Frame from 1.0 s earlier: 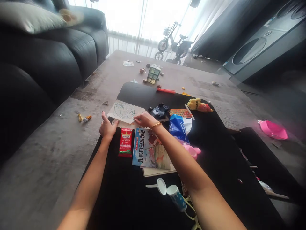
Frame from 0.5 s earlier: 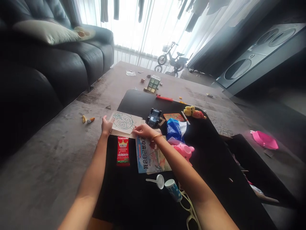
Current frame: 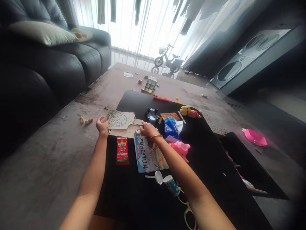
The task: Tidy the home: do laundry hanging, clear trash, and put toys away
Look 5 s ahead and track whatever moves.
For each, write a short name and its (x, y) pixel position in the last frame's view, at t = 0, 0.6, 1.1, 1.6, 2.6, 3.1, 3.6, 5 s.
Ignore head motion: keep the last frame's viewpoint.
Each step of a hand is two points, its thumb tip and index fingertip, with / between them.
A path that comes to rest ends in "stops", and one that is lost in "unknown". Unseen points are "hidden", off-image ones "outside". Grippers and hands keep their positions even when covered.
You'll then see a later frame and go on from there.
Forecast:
card with green face drawing: (120, 119) (122, 123) (126, 103) (152, 138) (173, 119) (158, 136) (151, 143) hidden
spiral-edged sketch sheet: (130, 130) (122, 136) (157, 108) (166, 140) hidden hidden hidden hidden
blue picture book: (149, 154) (149, 154) (149, 154) (149, 154) (149, 148) hidden hidden (145, 146)
left hand: (109, 120)/(105, 116) (110, 122)/(106, 117) (109, 103)/(89, 89) unknown
right hand: (140, 127)/(140, 124) (138, 131)/(135, 121) (143, 114)/(146, 104) (179, 133)/(166, 128) (184, 127)/(181, 127) (165, 141)/(160, 138) (163, 147)/(161, 140) (156, 154)/(158, 149)

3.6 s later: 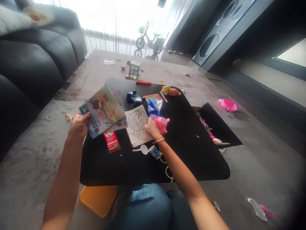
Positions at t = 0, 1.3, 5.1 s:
right hand: (147, 125)/(146, 120) (141, 131)/(143, 128) (155, 135)/(164, 123)

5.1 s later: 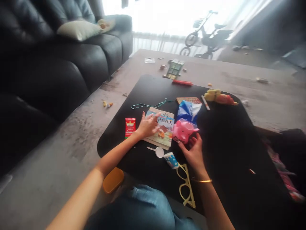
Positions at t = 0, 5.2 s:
yellow plastic tray: (113, 180) outside
right hand: (177, 142)/(194, 132) outside

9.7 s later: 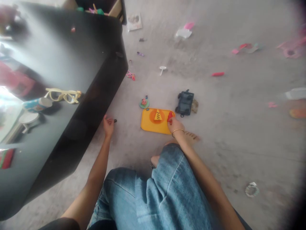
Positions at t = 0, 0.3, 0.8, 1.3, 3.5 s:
left hand: (113, 121)/(109, 116) (116, 121)/(116, 117) (130, 124)/(128, 119) (107, 123)/(105, 121) (158, 95)/(157, 86)
right hand: (169, 122)/(168, 121) (162, 125)/(160, 125) (144, 126)/(142, 126) (146, 126)/(145, 126) (150, 122)/(150, 124)

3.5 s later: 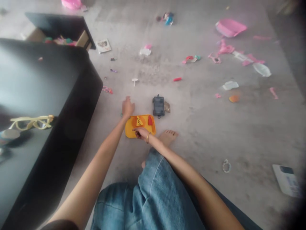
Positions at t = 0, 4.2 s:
left hand: (135, 104)/(132, 97) (127, 127)/(123, 123)
right hand: (133, 129)/(133, 131) (151, 126)/(153, 129)

